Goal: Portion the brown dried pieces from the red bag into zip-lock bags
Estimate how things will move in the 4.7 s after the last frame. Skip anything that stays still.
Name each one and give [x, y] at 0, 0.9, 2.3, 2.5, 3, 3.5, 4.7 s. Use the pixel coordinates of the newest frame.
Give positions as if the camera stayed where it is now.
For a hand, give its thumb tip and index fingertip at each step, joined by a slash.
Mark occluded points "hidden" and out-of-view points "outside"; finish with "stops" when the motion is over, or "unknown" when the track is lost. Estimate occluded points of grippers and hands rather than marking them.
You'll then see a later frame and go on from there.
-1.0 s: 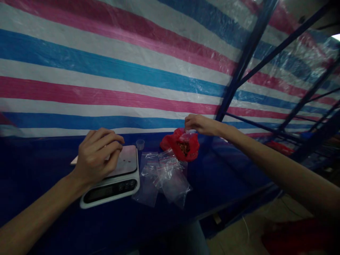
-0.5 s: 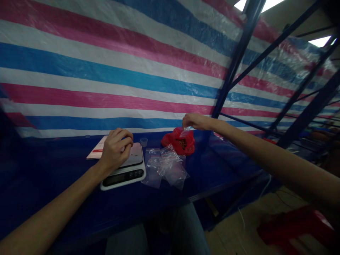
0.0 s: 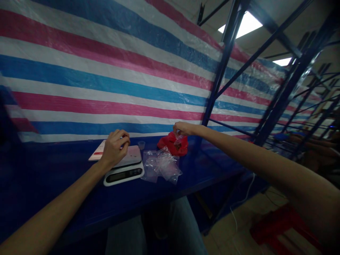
clear zip-lock bag: [178, 137] [167, 161] hidden hidden hidden hidden hidden
left hand: [127, 140]/[129, 146] [131, 142]/[138, 141] [125, 139]/[130, 132] [122, 142]/[129, 135] [113, 143]/[121, 128] [130, 144]/[134, 135] [146, 156]/[154, 151]
right hand: [180, 135]/[177, 137] [163, 176]/[157, 163] [173, 140]/[171, 142] [172, 139]/[171, 141] [164, 146]/[158, 147] [163, 154]/[164, 155] [149, 162]/[146, 160]

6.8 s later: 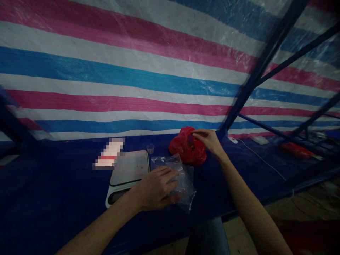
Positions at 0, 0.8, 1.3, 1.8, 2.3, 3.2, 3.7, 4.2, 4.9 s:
left hand: [179, 200]/[177, 186] [182, 202]/[177, 191] [184, 206]/[174, 195] [186, 212]/[177, 198] [186, 211]/[177, 198] [181, 199]/[185, 187] [176, 190]/[182, 185] [177, 189]/[180, 186] [178, 194]/[184, 186]
right hand: [191, 136]/[190, 134] [187, 127]/[192, 130] [154, 126]/[152, 127] [151, 126]/[149, 132] [151, 125]/[148, 135] [188, 134]/[189, 140] [187, 153]/[185, 154] [191, 136]/[191, 135] [190, 127]/[195, 132]

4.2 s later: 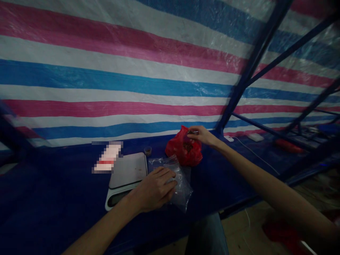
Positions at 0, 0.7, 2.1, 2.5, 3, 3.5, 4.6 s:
left hand: [174, 189]/[178, 185] [175, 193]/[181, 185] [180, 203]/[178, 194] [180, 204]/[178, 195] [181, 204]/[177, 195] stops
right hand: [187, 137]/[187, 135] [186, 128]/[191, 133] [151, 128]/[149, 132] [149, 127]/[146, 134] [148, 128]/[146, 137] [146, 130]/[137, 136] [139, 144]/[137, 145]

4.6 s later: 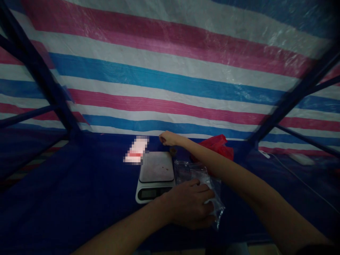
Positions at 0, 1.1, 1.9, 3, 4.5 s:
small clear plastic cup: [173, 151] [174, 150] [176, 149] [186, 160] [168, 144]
left hand: [216, 222]/[206, 208] [175, 149]/[174, 145] [181, 153]/[182, 151] [189, 168]/[187, 163] [141, 149]/[149, 144]
right hand: [165, 143]/[164, 143] [281, 191]/[276, 183] [243, 182]/[239, 184] [193, 159]/[191, 156] [164, 148]/[162, 135]

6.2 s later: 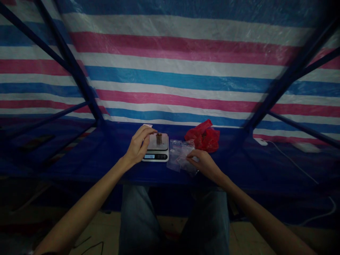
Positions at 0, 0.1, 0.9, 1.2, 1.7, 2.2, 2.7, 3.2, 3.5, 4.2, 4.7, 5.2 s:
small clear plastic cup: [159, 139] [159, 139] [159, 139] [159, 139] [159, 139] [159, 139] [159, 138] [160, 138] [167, 127] [160, 125] [174, 125] hidden
clear zip-lock bag: [186, 156] [185, 153] [176, 133] [176, 139] [177, 140] [177, 144] [174, 143] [150, 125] [155, 127] [156, 127] [155, 127] [172, 130]
left hand: [149, 136]/[157, 133] [158, 136]/[163, 131] [176, 132]/[182, 125] [175, 135]/[178, 135] [173, 137]/[182, 132] [173, 142]/[182, 135] [173, 137]/[175, 136] [151, 124]/[152, 122] [157, 127]/[158, 127] [160, 130]/[161, 126] [160, 121]/[159, 120] [174, 123]/[174, 128]
right hand: [188, 157]/[187, 160] [188, 148]/[187, 150] [179, 134]/[175, 130] [181, 140]/[177, 133] [181, 141]/[178, 139] [178, 145]/[175, 142] [176, 151]/[169, 149] [157, 139]/[159, 134] [161, 129]/[162, 124] [160, 126]/[157, 122] [175, 119]/[172, 121] [180, 123]/[177, 128]

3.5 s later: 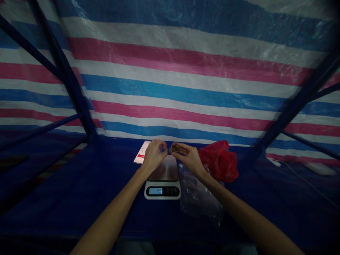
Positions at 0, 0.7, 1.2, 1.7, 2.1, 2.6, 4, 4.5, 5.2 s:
small clear plastic cup: [176, 149] [168, 147] [184, 146] hidden hidden hidden [184, 154] stops
clear zip-lock bag: [162, 149] [163, 150] [166, 152] [186, 155] [191, 159] [192, 164] [128, 172] [124, 175] [124, 175]
left hand: [164, 149]/[166, 148] [168, 152]/[168, 147] [171, 144]/[168, 141] [188, 147]/[186, 152] [186, 149]/[184, 156] [187, 151]/[184, 159] [130, 165]/[126, 160] [187, 165]/[188, 151] [182, 163]/[190, 159]
right hand: [172, 154]/[172, 145] [169, 149]/[167, 144] [187, 140]/[181, 141] [194, 147]/[190, 152] [196, 151]/[194, 157] [195, 153]/[195, 161] [207, 192]/[202, 184] [205, 173]/[206, 175] [194, 172]/[186, 170]

